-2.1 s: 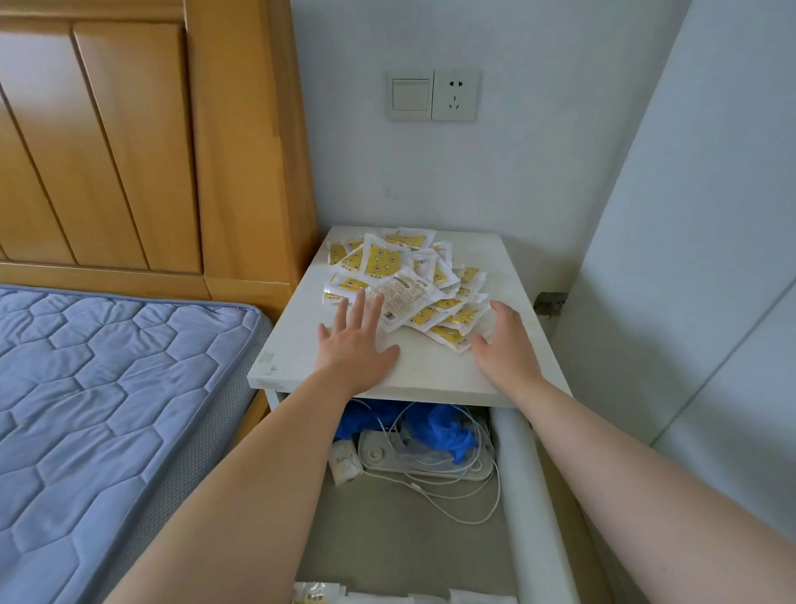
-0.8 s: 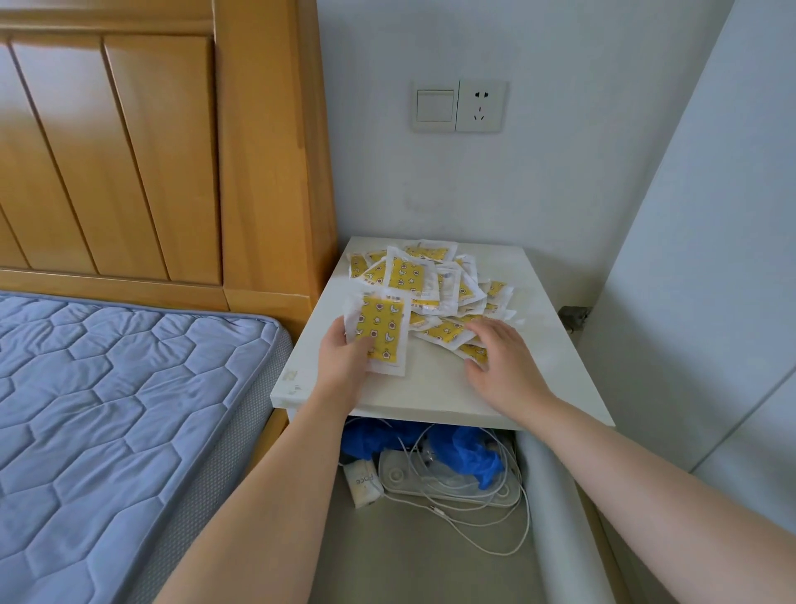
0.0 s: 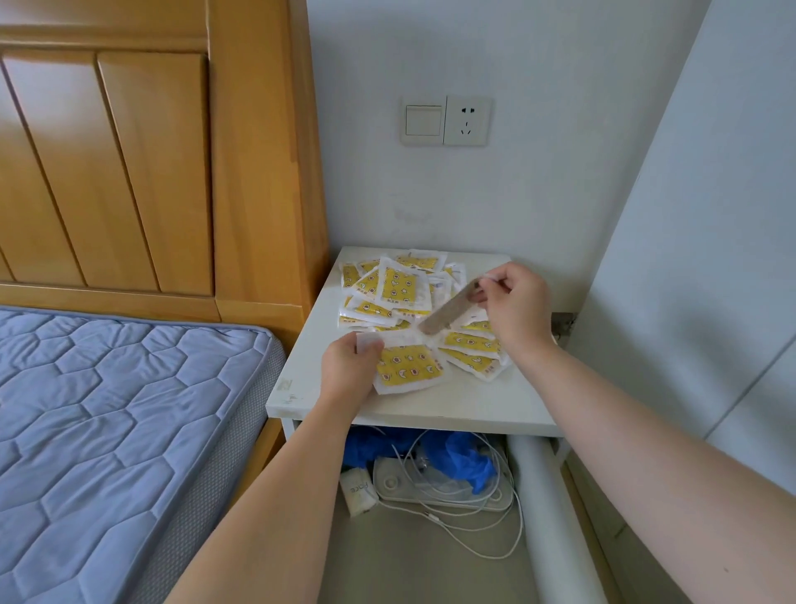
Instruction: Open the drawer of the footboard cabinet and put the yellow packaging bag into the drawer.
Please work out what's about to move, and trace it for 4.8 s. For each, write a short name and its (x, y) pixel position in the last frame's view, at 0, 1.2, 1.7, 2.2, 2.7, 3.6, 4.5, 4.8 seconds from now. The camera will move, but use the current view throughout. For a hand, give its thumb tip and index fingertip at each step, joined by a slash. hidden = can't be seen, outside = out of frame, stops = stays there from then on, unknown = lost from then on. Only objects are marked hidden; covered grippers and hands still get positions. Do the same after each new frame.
first bunch of yellow packets: (404, 365) (421, 358) (419, 359) (432, 371) (433, 370) (410, 535) (373, 543) (391, 551)
second bunch of yellow packets: (453, 309) (479, 355) (479, 366) (506, 387) (507, 390) (491, 555) outside outside
left hand: (374, 338)/(381, 345) (413, 358)/(402, 343) (399, 356)/(395, 350) (425, 374)/(411, 355) (427, 382)/(402, 348) (399, 534)/(394, 527) (358, 541)/(352, 536) (376, 551)/(369, 538)
right hand: (488, 281)/(479, 288) (480, 373)/(489, 354) (477, 375)/(486, 362) (469, 396)/(492, 366) (485, 369)/(495, 372) (499, 545)/(488, 529) outside outside

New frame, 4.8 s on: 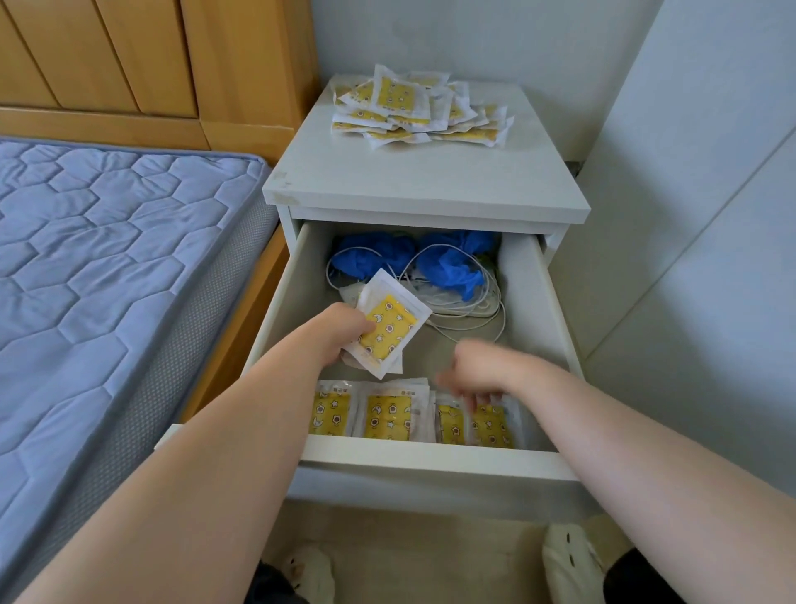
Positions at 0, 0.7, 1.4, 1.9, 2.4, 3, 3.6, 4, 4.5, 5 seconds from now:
first bunch of yellow packets: (387, 324) (429, 352) (470, 358) (494, 424) (495, 423) (496, 421) (496, 421) (496, 421) hidden hidden
left hand: (374, 326)/(368, 323) (421, 362)/(419, 335) (429, 386)/(433, 319) (403, 422)/(413, 372) (412, 408)/(418, 377) (412, 354)/(420, 344) (422, 226)/(439, 213) (407, 169)/(394, 143) (415, 149)/(365, 96) (375, 134)/(386, 129)
right hand: (433, 375)/(458, 396) (439, 316)/(473, 339) (469, 324)/(494, 332) (479, 417)/(489, 400) (472, 423)/(472, 388) (468, 350)/(462, 335) (507, 240)/(496, 225) (487, 179)/(491, 159) (487, 135)/(513, 106) (487, 127)/(508, 102)

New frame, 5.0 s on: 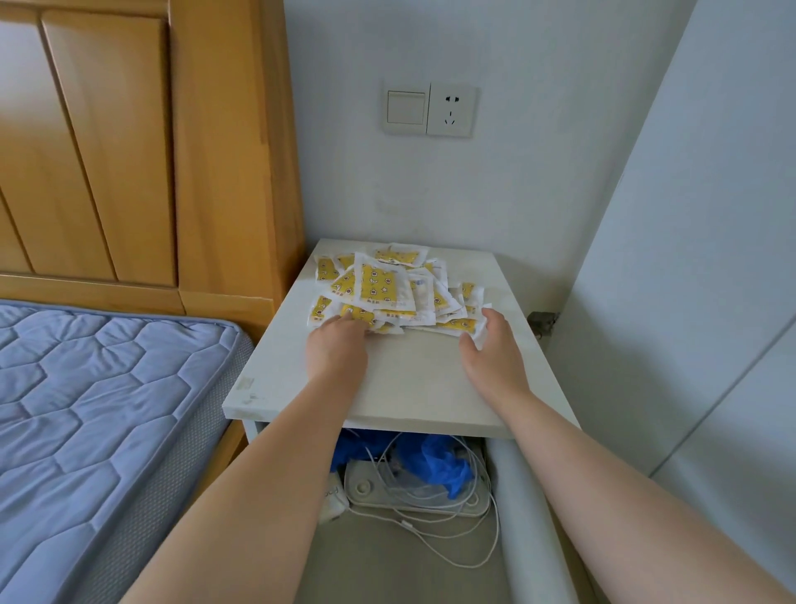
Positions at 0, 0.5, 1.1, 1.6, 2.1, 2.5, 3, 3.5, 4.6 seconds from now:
third bunch of yellow packets: (382, 285) (382, 285) (391, 314) (431, 299) (394, 333) (392, 317) (342, 328) (326, 340) (331, 342)
fourth bunch of yellow packets: hidden hidden hidden hidden hidden hidden hidden (432, 318) (400, 332)
left hand: (352, 329)/(365, 317) (382, 342)/(343, 305) (367, 342)/(336, 318) (369, 346)/(372, 331) (363, 353)/(345, 311) (346, 346)/(313, 303) (330, 332)/(328, 325) (323, 335)/(313, 321) (322, 329)/(312, 322)
right hand: (466, 329)/(485, 302) (460, 332)/(472, 306) (394, 316)/(424, 295) (439, 302)/(451, 301) (399, 334)/(422, 329) (406, 316)/(423, 315) (383, 329)/(394, 335) (421, 315)/(458, 311) (393, 343)/(419, 330)

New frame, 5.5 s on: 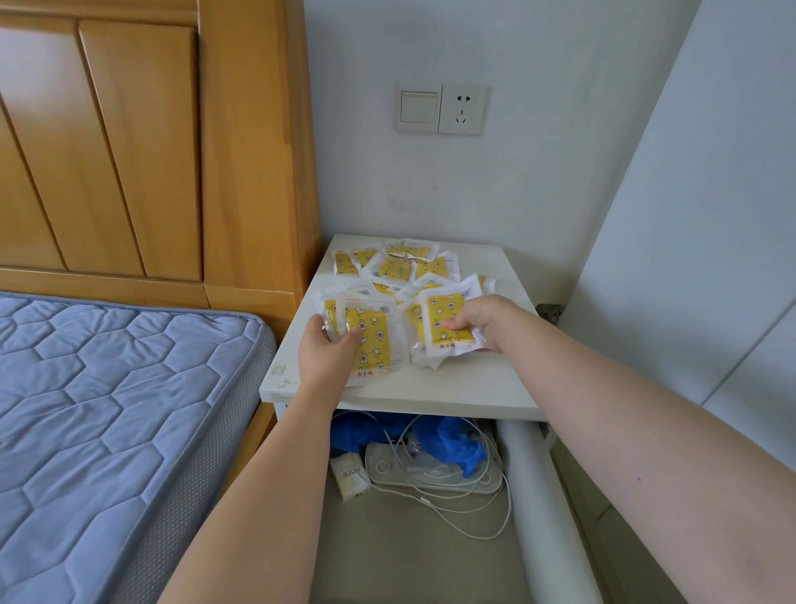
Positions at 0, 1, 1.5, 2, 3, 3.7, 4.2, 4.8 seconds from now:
third bunch of yellow packets: (366, 336) (392, 453) (347, 478) (340, 455) (396, 520) (441, 506) outside outside
fourth bunch of yellow packets: (448, 319) (445, 464) (449, 499) outside outside stops
left hand: (356, 322)/(344, 315) (417, 476)/(405, 460) (351, 473)/(328, 456) (332, 459)/(317, 449) (401, 530)/(398, 509) outside/(359, 558) outside outside
right hand: (440, 333)/(443, 324) (472, 463)/(458, 462) (471, 515)/(465, 511) outside (411, 511)/(420, 508) (450, 495)/(468, 506) outside/(387, 588) outside

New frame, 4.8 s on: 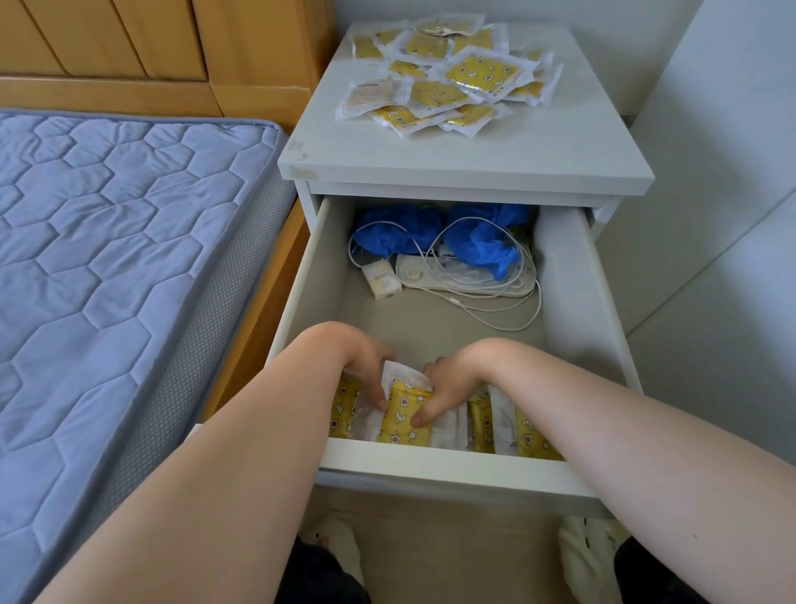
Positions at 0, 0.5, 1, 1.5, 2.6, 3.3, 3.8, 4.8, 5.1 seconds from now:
third bunch of yellow packets: (409, 412) (406, 396) stops
yellow and white packet: (372, 96) (372, 96) (372, 96) (372, 96) (418, 116) (414, 78) (442, 145) (438, 155) (442, 153)
fifth bunch of yellow packets: (483, 72) (483, 72) (483, 72) (483, 72) (483, 72) (483, 72) (483, 72) (430, 85) (479, 71)
left hand: (388, 411)/(392, 378) (407, 369)/(412, 343) (444, 261)/(459, 248) (446, 143)/(449, 93) (433, 140)/(416, 101) (401, 63)/(396, 97) (414, 110)/(427, 94) (405, 117)/(405, 101) (406, 115)/(406, 102)
right hand: (407, 417)/(422, 389) (434, 351)/(433, 341) (497, 267)/(488, 246) (530, 158)/(528, 125) (485, 118)/(516, 89) (501, 99)/(520, 86) (502, 100)/(520, 86) (440, 82)/(466, 80) (496, 55)/(518, 57)

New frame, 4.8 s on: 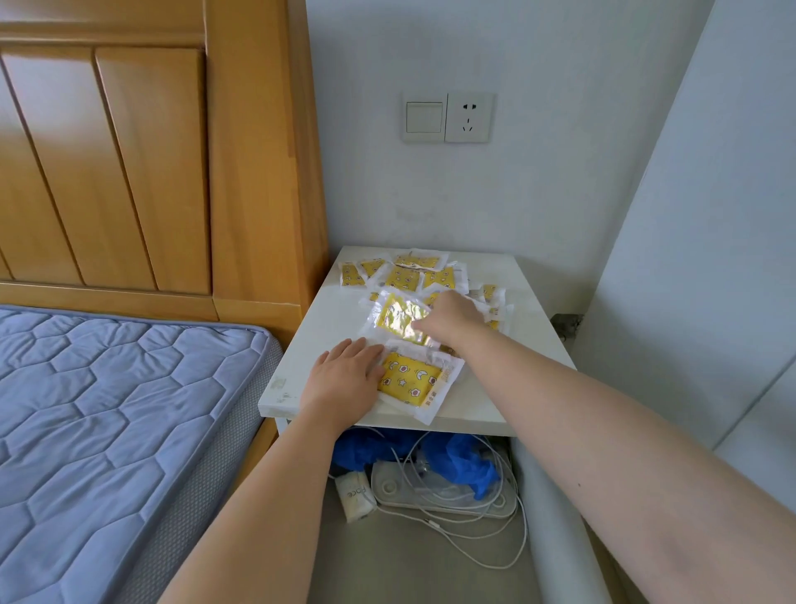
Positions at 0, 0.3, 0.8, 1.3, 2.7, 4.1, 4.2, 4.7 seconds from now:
yellow and white packet: (412, 379) (415, 377) (414, 375) (404, 361) (433, 407) (439, 528) (424, 536) (415, 540)
fifth bunch of yellow packets: (404, 316) (445, 302) (446, 312) (499, 326) (524, 350) (509, 563) (513, 563) outside
left hand: (381, 357)/(382, 337) (382, 355)/(383, 338) (381, 356)/(375, 339) (372, 355)/(391, 336) (456, 386)/(416, 366) (459, 537)/(433, 506) (440, 532)/(415, 509) (429, 532)/(401, 512)
right hand: (412, 322)/(434, 320) (458, 300)/(476, 299) (460, 313)/(473, 309) (511, 334)/(510, 346) (530, 366)/(531, 366) (511, 552)/(517, 539) (514, 555)/(519, 541) outside

